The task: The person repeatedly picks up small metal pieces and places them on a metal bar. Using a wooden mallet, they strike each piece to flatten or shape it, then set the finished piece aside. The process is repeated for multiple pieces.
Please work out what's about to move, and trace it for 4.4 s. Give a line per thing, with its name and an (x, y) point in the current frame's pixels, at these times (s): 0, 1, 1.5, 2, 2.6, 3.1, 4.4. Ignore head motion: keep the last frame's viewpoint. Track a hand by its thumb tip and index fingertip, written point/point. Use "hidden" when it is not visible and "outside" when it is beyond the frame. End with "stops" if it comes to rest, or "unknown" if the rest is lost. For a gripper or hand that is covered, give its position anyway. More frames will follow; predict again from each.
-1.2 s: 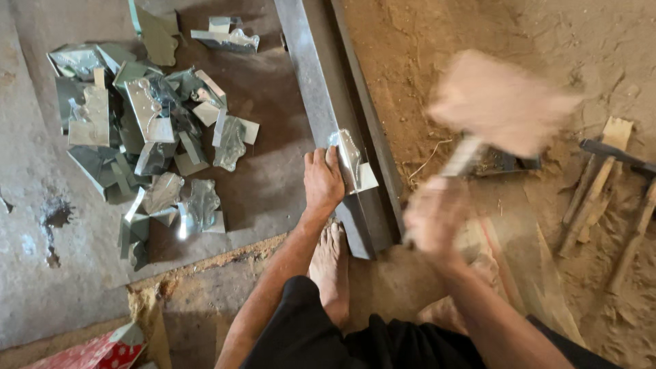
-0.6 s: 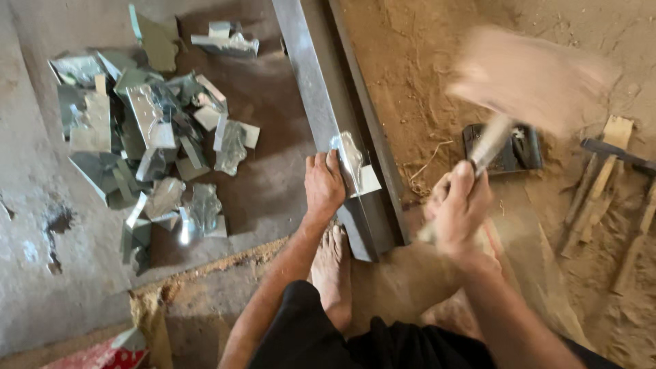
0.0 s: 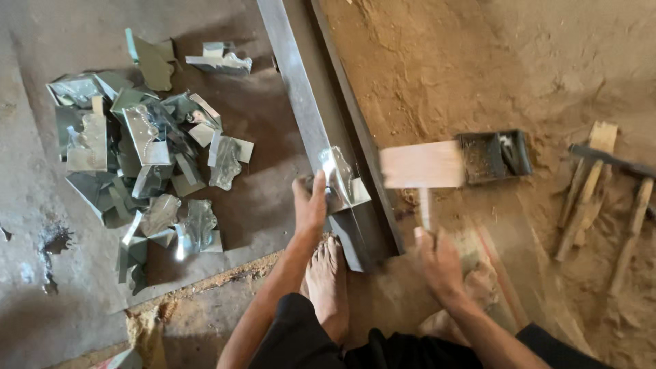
wooden mallet: (422, 174) (414, 191) (371, 146) (430, 145) (595, 251) hidden (577, 272)
small shiny sheet-metal piece: (341, 179) (338, 165) (341, 178) (342, 162) (218, 155) (245, 174) (245, 174)
long steel bar: (326, 125) (326, 125) (326, 125) (326, 125) (326, 125) (326, 125) (443, 49)
left hand: (327, 182)/(317, 176) (342, 147)/(307, 132) (317, 142)/(311, 150) (319, 140)/(313, 145) (230, 159)/(192, 144) (272, 195)/(246, 165) (374, 189)/(357, 197)
right hand: (420, 235)/(423, 245) (422, 243)/(431, 249) (400, 193)/(406, 196) (427, 226)/(426, 217) (578, 282)/(575, 273) (416, 223)/(418, 221) (401, 231)/(397, 219)

